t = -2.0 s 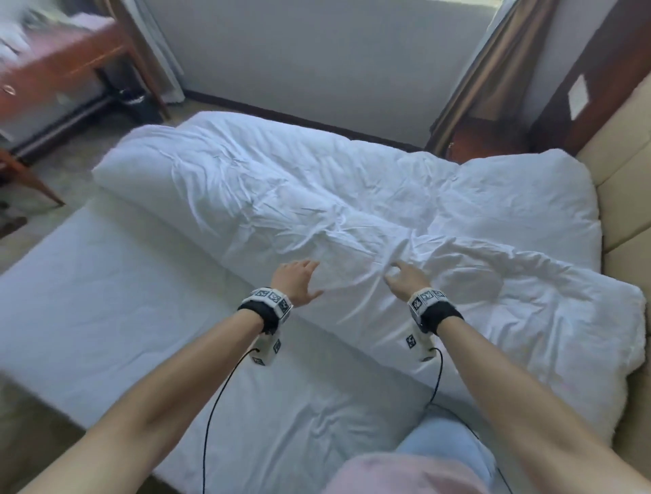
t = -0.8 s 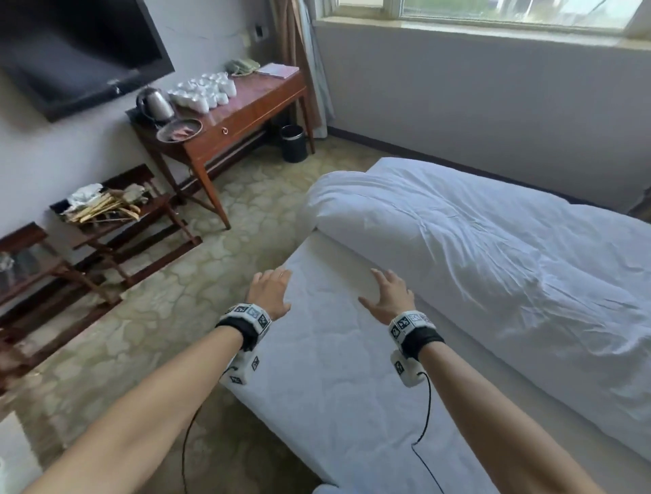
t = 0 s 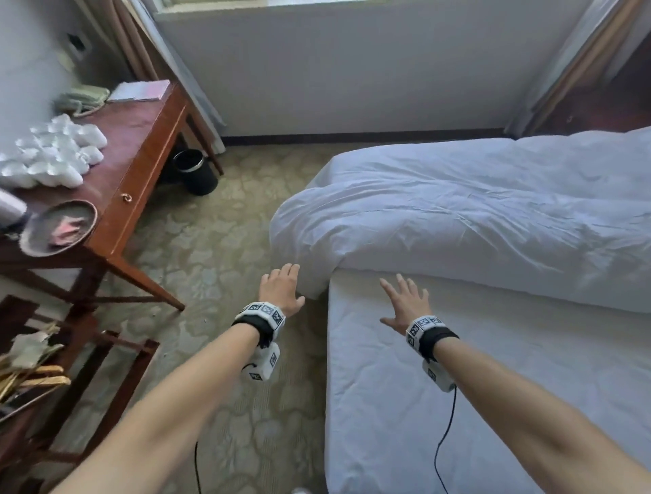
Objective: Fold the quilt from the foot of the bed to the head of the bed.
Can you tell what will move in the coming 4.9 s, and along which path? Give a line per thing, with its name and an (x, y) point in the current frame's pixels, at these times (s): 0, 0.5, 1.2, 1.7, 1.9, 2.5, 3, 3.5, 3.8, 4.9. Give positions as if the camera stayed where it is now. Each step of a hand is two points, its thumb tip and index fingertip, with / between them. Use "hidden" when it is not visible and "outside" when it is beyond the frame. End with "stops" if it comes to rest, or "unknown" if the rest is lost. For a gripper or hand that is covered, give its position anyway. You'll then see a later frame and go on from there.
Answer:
white quilt: (488, 214) (488, 214) (436, 206) (453, 218) (453, 232) (409, 229) (425, 229) (464, 214) stops
left hand: (305, 298)/(295, 265) (317, 258)/(318, 235) (326, 259)/(330, 245) (320, 281)/(338, 279) (319, 329)/(334, 324) (301, 278)/(306, 262) (315, 273)/(320, 264) (317, 256)/(330, 240) (331, 256)/(351, 240) (288, 271)/(312, 255)
right hand: (381, 321)/(382, 279) (363, 271)/(361, 237) (372, 247)/(359, 241) (390, 278)/(369, 271) (390, 328)/(370, 318) (331, 260)/(345, 241) (336, 258)/(350, 240) (356, 258)/(376, 249) (379, 281)/(408, 272) (294, 325)/(313, 353)

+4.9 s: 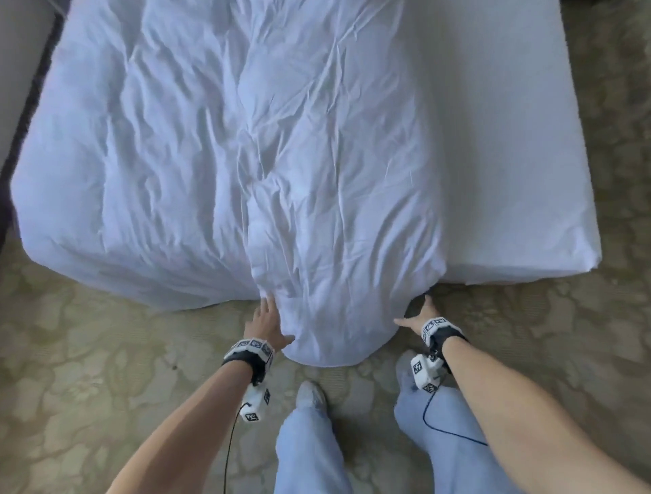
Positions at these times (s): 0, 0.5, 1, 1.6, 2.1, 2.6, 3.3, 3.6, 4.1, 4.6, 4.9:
white quilt: (254, 132) (281, 199) (268, 209) (261, 50) (261, 50) (261, 50) (261, 50) (82, 134) outside outside outside
left hand: (296, 336)/(266, 291) (259, 316)/(252, 324) (239, 344)/(232, 332) (182, 325)/(186, 276) outside outside (1, 203)/(39, 208) (41, 200)/(58, 203) outside outside (60, 1)/(92, 3)
right hand: (393, 320)/(426, 292) (382, 326)/(405, 320) (374, 345)/(392, 346) (258, 296)/(272, 269) outside/(43, 247) outside/(0, 179) outside/(50, 229) (41, 258)/(61, 231) outside outside (57, 234)/(102, 232)

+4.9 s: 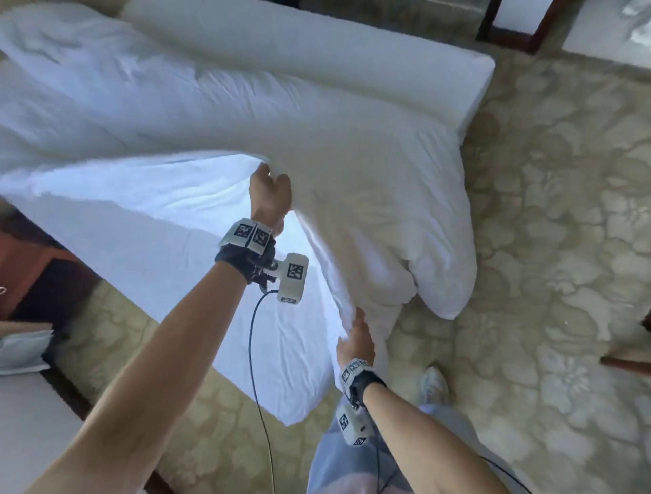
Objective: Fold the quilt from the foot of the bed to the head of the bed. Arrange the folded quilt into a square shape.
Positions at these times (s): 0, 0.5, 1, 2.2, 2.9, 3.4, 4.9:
white quilt: (254, 148) (307, 138) (328, 118) (303, 106) (215, 118) stops
left hand: (281, 186)/(287, 174) (312, 79)/(309, 72) (376, 43)/(368, 41) (383, 124)/(380, 96) (98, 369)/(37, 339) outside outside
right hand: (344, 339)/(357, 308) (513, 178)/(511, 171) (514, 144)/(509, 143) (431, 140)/(437, 141) (137, 300)/(150, 265) outside (17, 152)/outside

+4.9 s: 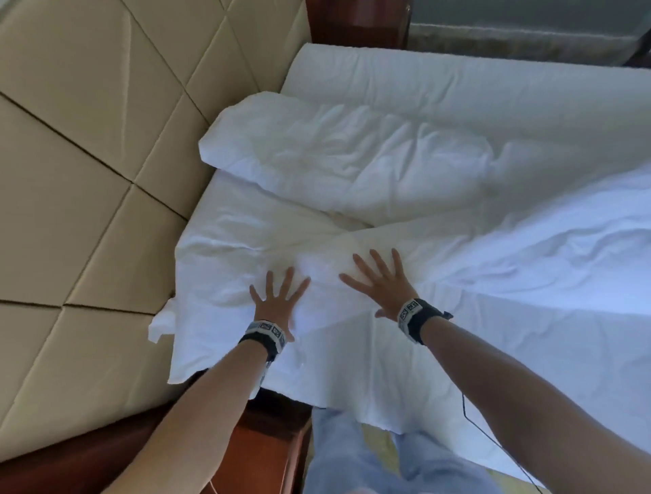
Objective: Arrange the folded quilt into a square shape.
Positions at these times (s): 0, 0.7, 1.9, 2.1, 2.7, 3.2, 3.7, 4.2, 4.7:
white quilt: (427, 214) (435, 151) (379, 116) (379, 116) (373, 147) (379, 249) (424, 331) (380, 240) (349, 200)
left hand: (294, 343)/(304, 278) (251, 63)/(270, 46) (269, 196)/(293, 152) (283, 185)/(304, 155) (256, 179)/(272, 171) (227, 259)/(253, 244) (239, 335)/(271, 299) (223, 194)/(209, 188) (241, 127)/(233, 104)
right hand: (380, 324)/(347, 271) (352, 120)/(352, 90) (340, 191)/(358, 161) (342, 237)/(351, 191) (364, 211)/(342, 190) (383, 304)/(343, 278) (376, 369)/(348, 332) (289, 205)/(316, 165) (343, 164)/(339, 147)

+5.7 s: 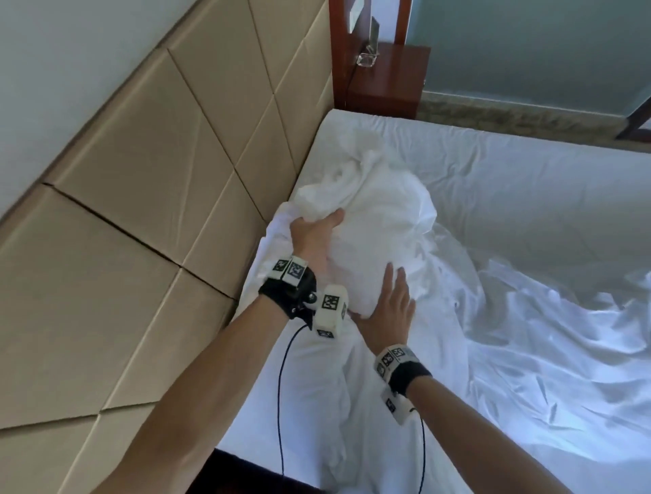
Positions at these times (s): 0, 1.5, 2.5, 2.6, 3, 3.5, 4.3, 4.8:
white quilt: (468, 326) (492, 322) (492, 322) (492, 322) (419, 329) (414, 358) (450, 263) (450, 263)
left hand: (343, 205)/(325, 214) (393, 307)/(386, 269) (362, 267)/(348, 248) (353, 266)/(343, 240) (260, 394)/(196, 386) (263, 378)/(248, 379) (285, 337)/(285, 308) (560, 454)/(572, 411)
right hand: (344, 314)/(389, 265) (538, 350)/(551, 304) (446, 279)/(451, 251) (389, 299)/(393, 269) (334, 323)/(344, 284) (345, 468)/(318, 395) (333, 363)/(324, 327) outside

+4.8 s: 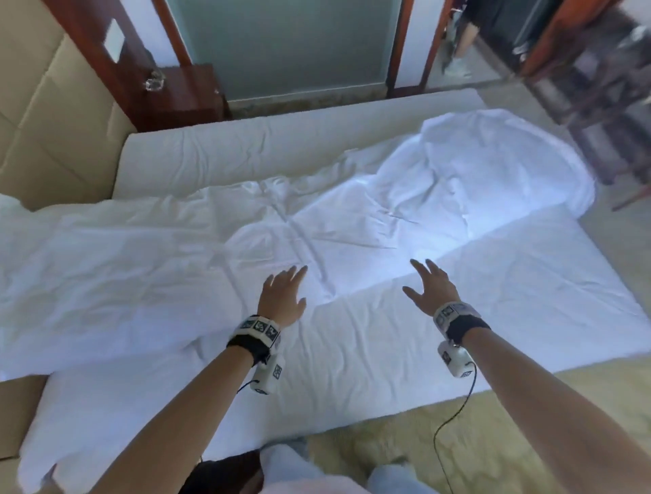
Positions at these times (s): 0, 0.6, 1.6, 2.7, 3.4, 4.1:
white quilt: (295, 239) (295, 239) (295, 239) (505, 166) (534, 153) (513, 173)
left hand: (303, 297)/(303, 266) (494, 285)/(489, 253) outside (596, 183)/(583, 199) (622, 155)/(619, 156) (570, 159)/(560, 159)
right hand: (405, 288)/(414, 260) (577, 273)/(585, 242) outside (559, 141)/(534, 134) (554, 118)/(555, 113) (535, 148)/(505, 153)

